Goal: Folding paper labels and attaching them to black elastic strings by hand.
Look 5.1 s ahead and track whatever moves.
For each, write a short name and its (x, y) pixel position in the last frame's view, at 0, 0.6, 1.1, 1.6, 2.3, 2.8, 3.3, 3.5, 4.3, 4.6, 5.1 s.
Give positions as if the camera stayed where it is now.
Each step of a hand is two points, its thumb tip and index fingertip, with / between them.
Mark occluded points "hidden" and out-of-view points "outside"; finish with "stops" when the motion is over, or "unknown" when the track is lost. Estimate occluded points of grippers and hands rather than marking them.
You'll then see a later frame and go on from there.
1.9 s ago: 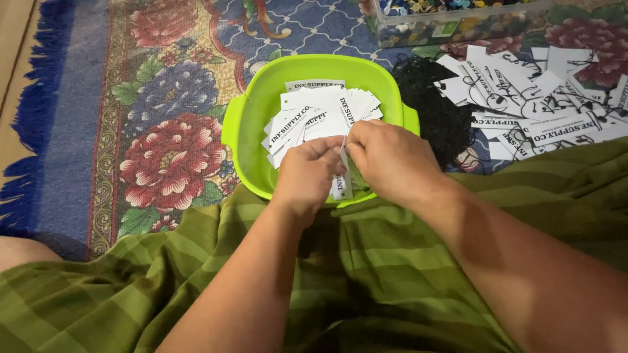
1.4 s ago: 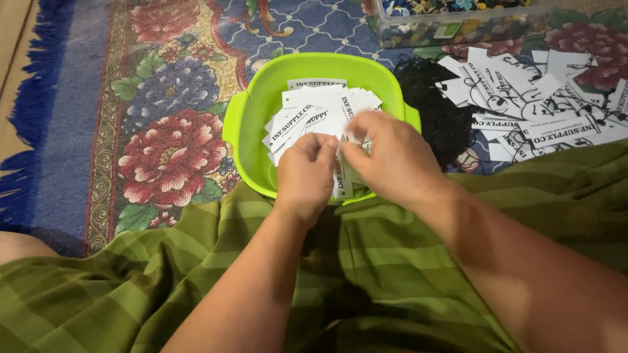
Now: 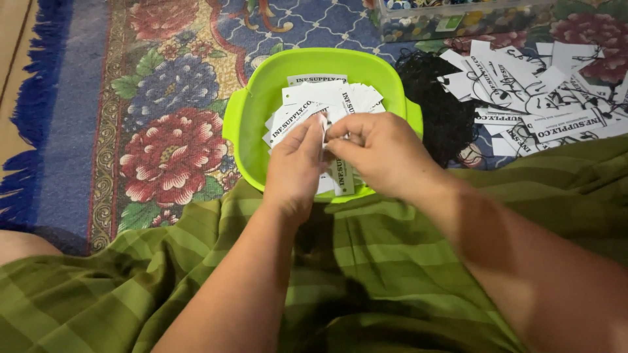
white printed paper label: (323, 139) (328, 157) (331, 160) (332, 159) (333, 158) (335, 160) (343, 142) (341, 147) (351, 163) (352, 160) (354, 154)
black elastic string: (326, 131) (339, 130) hidden hidden (334, 127) (327, 130) (341, 115) (337, 124) (329, 135) stops
left hand: (315, 124)/(324, 121) (330, 130)/(339, 139) (321, 134)/(329, 144) (324, 128)/(328, 130) (311, 131)/(320, 135) (319, 122)/(333, 127) (316, 121)/(321, 121) (336, 128)/(338, 132) (319, 127)/(322, 123) (324, 132)/(321, 120) (327, 142)/(333, 126)
right hand: (340, 141)/(329, 141) (347, 141)/(346, 143) (338, 143)/(333, 144) (346, 145)/(335, 145) (353, 132)/(345, 131) (343, 141)/(334, 141) (361, 118)/(352, 118) (347, 139)/(338, 137) (341, 142)/(339, 145) (342, 154)/(331, 155) (355, 139)/(344, 130)

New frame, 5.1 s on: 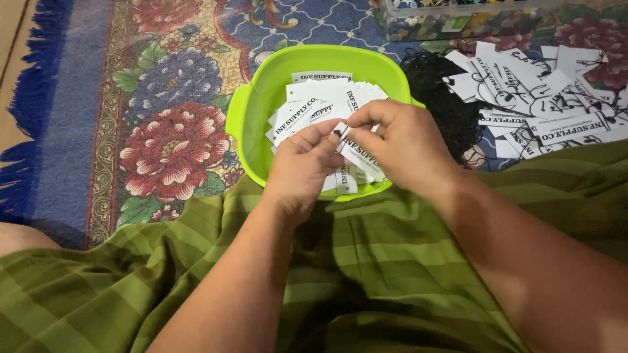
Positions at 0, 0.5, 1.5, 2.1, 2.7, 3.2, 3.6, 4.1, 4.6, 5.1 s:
white printed paper label: (359, 152) (453, 65) hidden hidden hidden hidden hidden hidden hidden hidden
black elastic string: (339, 132) (488, 42) hidden hidden hidden hidden hidden hidden hidden hidden
black elastic string: hidden hidden hidden hidden hidden (481, 77) (468, 79) (454, 81) (358, 151) (365, 134)
left hand: (332, 139)/(338, 124) (338, 139)/(335, 124) (344, 141)/(338, 131) (343, 141)/(338, 129) (341, 144)/(339, 129) (342, 145)/(340, 130) (342, 141)/(337, 129) (342, 141)/(338, 130) (362, 145)/(359, 154) (332, 135)/(338, 144)
right hand: (361, 137)/(350, 128) (482, 62)/(481, 56) (455, 95)/(450, 95) (440, 114)/(434, 110) (452, 96)/(450, 97) (531, 10)/outside (434, 142)/(425, 133) (474, 48)/(463, 56) (375, 156)/(374, 165) (404, 129)/(398, 127)

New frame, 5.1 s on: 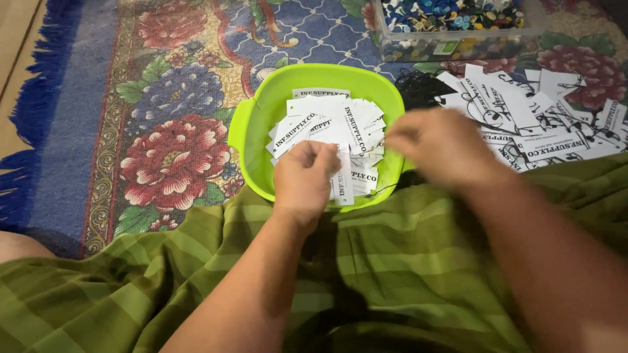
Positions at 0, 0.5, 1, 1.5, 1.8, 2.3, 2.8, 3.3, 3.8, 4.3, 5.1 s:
white printed paper label: (341, 176) (341, 176) (341, 176) (341, 176) (341, 176) (348, 165) (344, 158) (355, 163) (343, 163) (345, 121) (357, 188)
black elastic string: (361, 149) (372, 143) (382, 137) (393, 131) (353, 153) (378, 146) (381, 151) (378, 153) (378, 152) (368, 152) (351, 152)
left hand: (330, 149)/(335, 158) (343, 160)/(343, 172) (337, 160)/(341, 170) (321, 147)/(328, 156) (343, 154)/(343, 164) (349, 164)/(335, 145) (321, 170)/(317, 167) (327, 173)/(322, 153) (314, 161)/(310, 141) (306, 140)/(293, 129) (341, 161)/(345, 151)
right hand: (398, 145)/(393, 143) (437, 108)/(442, 110) (451, 136)/(444, 147) (461, 122)/(457, 114) (361, 158)/(354, 130) (370, 149)/(366, 150) (378, 155)/(374, 156) (378, 157)/(372, 159) (379, 157)/(372, 158) (366, 136)/(360, 127) (361, 151)/(360, 158)

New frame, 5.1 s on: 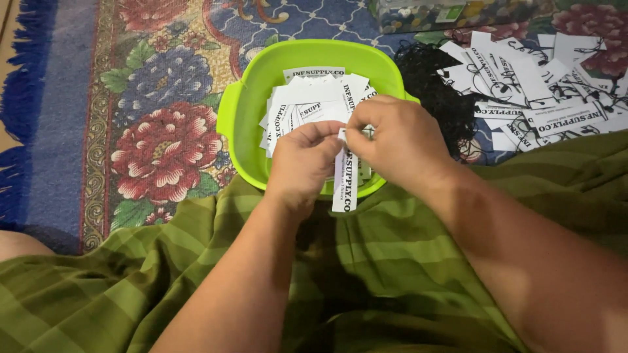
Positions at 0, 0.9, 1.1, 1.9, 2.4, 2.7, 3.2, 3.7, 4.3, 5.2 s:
white printed paper label: (345, 172) (339, 171) (337, 171) (336, 169) (337, 157) (304, 145) (330, 152) stops
black elastic string: (345, 132) hidden hidden hidden (360, 120) (355, 103) (331, 118) (330, 113) (328, 119) (338, 121)
left hand: (336, 142)/(341, 131) (331, 133)/(327, 118) (331, 135)/(315, 114) (337, 135)/(323, 110) (341, 139)/(348, 123) (299, 118)/(298, 109) (328, 124)/(338, 124) (320, 120)/(334, 125) (326, 122)/(321, 125) (333, 125)/(330, 124)
right hand: (356, 131)/(355, 138) (350, 134)/(349, 141) (346, 138)/(346, 143) (346, 136)/(342, 139) (362, 101)/(367, 100) (414, 100)/(415, 99) (369, 101)/(372, 71) (347, 124)/(338, 119) (349, 131)/(338, 131) (354, 130)/(349, 130)

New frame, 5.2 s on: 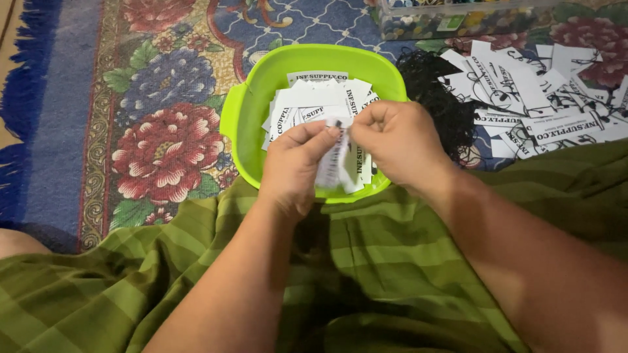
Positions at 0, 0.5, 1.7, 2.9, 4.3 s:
white printed paper label: (332, 152) (329, 158) (340, 153) (349, 144) hidden
left hand: (334, 128)/(331, 128) (349, 132)/(338, 124) (340, 132)/(343, 125) (350, 149)/(342, 120) (338, 140)/(343, 137)
right hand: (355, 134)/(350, 134) (357, 135)/(353, 138) (362, 132)/(355, 135) (354, 121)/(355, 126) (446, 101)/(444, 97)

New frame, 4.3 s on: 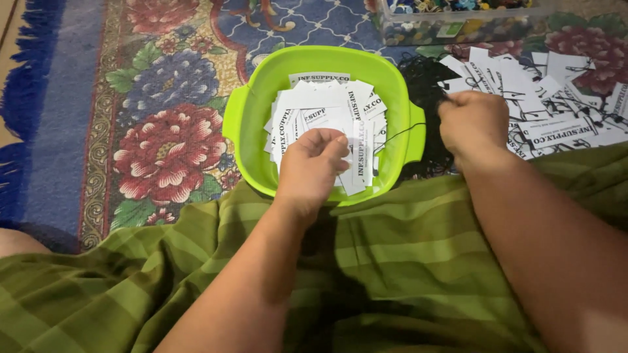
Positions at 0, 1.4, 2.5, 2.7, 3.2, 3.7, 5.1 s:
white printed paper label: (347, 172) (347, 172) (347, 172) (347, 172) (347, 172) (350, 164) (361, 146)
left hand: (341, 145)/(345, 142) (346, 147)/(344, 140) (305, 128)/(309, 140) (301, 125)/(307, 134) (342, 165)/(329, 145) (314, 159)/(314, 136) (329, 126)/(334, 127)
right hand: (445, 108)/(443, 104) (414, 92)/(396, 84) (437, 86)/(440, 95) (443, 74)/(447, 89) (411, 89)/(410, 98) (371, 153)/(363, 147) (353, 140)/(341, 117)

